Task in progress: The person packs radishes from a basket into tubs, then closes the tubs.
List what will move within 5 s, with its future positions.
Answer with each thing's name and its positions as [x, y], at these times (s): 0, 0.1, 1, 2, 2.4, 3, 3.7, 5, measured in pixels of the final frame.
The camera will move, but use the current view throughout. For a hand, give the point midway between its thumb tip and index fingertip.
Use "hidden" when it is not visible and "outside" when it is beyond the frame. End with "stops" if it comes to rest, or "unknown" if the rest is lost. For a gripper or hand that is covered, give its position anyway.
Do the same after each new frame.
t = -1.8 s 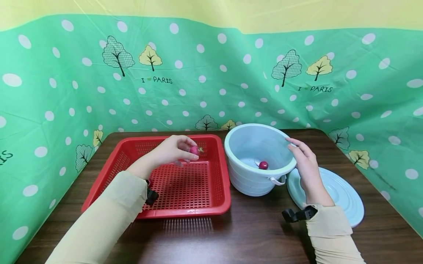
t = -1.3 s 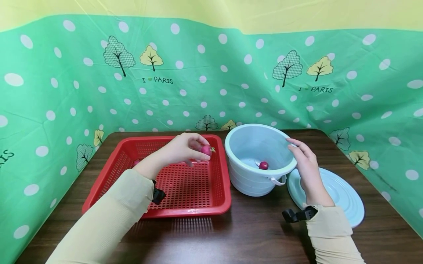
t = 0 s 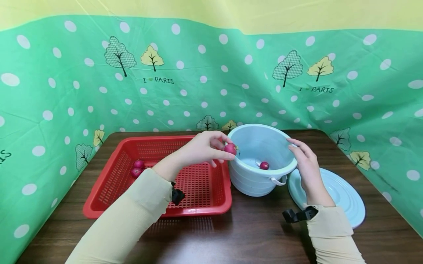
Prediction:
red radish: [231, 149] [233, 149] [249, 152] [270, 165] hidden hidden hidden hidden
left hand: [239, 152] [242, 151] [259, 154] [257, 150] [257, 150] [253, 152] [234, 149] [198, 154]

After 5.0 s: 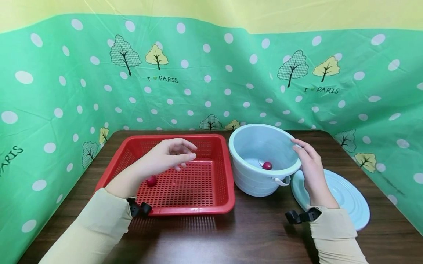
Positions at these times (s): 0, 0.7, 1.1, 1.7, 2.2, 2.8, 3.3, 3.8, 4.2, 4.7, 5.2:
left hand: [201, 154] [179, 151] [172, 154] [164, 160] [162, 168] [161, 177] [159, 180] [157, 184] [157, 185] [162, 189] [162, 189]

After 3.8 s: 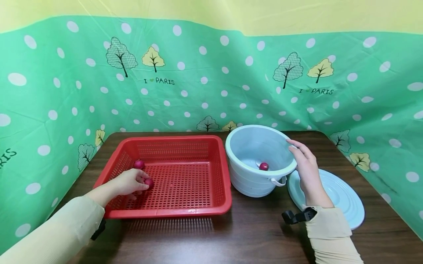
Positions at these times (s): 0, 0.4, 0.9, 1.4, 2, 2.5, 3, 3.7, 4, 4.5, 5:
red radish: [148, 183] [150, 186] [152, 188] [152, 188] [150, 183] [152, 179] [154, 178] [153, 168] [152, 166] [150, 161] [157, 159]
left hand: [153, 185] [154, 187] [159, 191] [159, 191] [159, 186] [162, 183] [165, 182] [164, 170] [163, 167] [161, 161] [167, 158]

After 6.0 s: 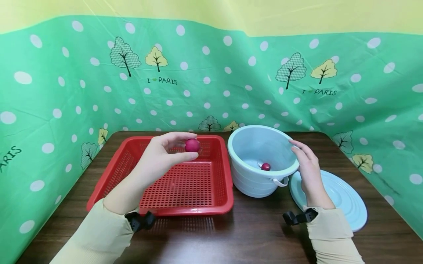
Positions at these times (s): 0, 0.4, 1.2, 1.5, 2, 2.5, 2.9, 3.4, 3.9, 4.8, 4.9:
red radish: [192, 146] [211, 139] [244, 139] [248, 140] [253, 140] [251, 141] [253, 141] [253, 141] [257, 167] hidden hidden
left hand: [203, 146] [222, 139] [255, 139] [260, 140] [264, 140] [262, 142] [262, 143] [262, 144] [263, 146] [263, 144] [261, 143]

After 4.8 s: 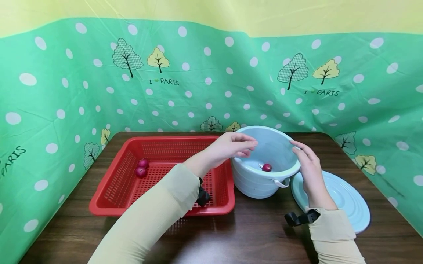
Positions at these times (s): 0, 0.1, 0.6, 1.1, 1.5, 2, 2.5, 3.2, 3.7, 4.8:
left hand: [264, 144] [262, 144] [234, 138] [200, 141] [180, 146] [168, 147] [163, 151] [160, 157] [157, 161] [155, 165]

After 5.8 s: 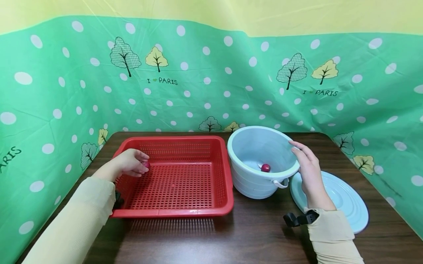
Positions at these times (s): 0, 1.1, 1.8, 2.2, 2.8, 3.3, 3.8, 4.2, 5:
red radish: [145, 166] [152, 159] [163, 146] [172, 147] [184, 149] [194, 154] [202, 155] [206, 158] [207, 163]
left hand: [154, 165] [161, 153] [173, 141] [180, 142] [195, 144] [206, 148] [213, 152] [216, 156] [219, 161]

